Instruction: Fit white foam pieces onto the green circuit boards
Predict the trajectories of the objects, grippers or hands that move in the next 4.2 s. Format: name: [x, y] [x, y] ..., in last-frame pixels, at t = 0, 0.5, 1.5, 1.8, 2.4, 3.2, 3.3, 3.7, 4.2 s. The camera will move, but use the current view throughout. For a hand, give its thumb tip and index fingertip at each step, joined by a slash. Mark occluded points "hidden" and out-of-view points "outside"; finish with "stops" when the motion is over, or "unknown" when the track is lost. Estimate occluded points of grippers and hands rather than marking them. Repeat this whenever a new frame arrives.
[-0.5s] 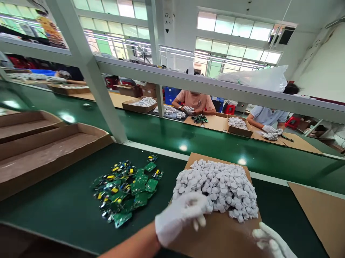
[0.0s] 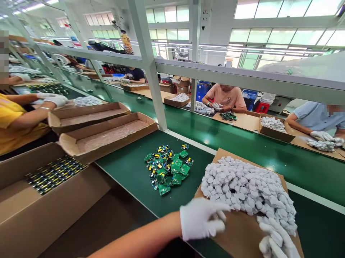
green circuit board: hidden [186, 161] [269, 238] [262, 236] [266, 234] [261, 213] [264, 215] [261, 213] [258, 214]
white foam piece: hidden hidden hidden hidden hidden [269, 228] [275, 231] [267, 223] [264, 221]
left hand: [232, 242]/[238, 216] [190, 167]/[194, 162] [267, 238]/[273, 244] [261, 234]/[268, 236] [265, 233]/[271, 235] [264, 220]/[264, 212] [264, 219]/[263, 205] [264, 220]/[266, 208] [265, 221]/[269, 212]

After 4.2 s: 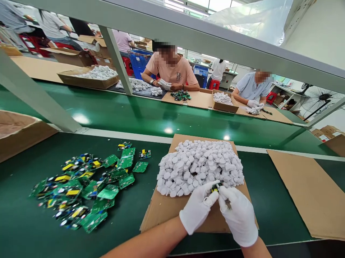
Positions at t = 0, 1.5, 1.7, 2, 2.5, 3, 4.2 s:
left hand: [222, 193]/[225, 182] [217, 186]/[224, 186] [216, 184]/[223, 185] [217, 183]/[222, 185] [219, 185]/[222, 188] [224, 190]/[223, 194] [221, 185]/[219, 193]
right hand: [224, 195]/[220, 188] [214, 189]/[213, 178] [217, 189]/[214, 175] [217, 189]/[215, 174] [220, 186]/[216, 174] [221, 184]/[214, 177] [227, 185]/[223, 172]

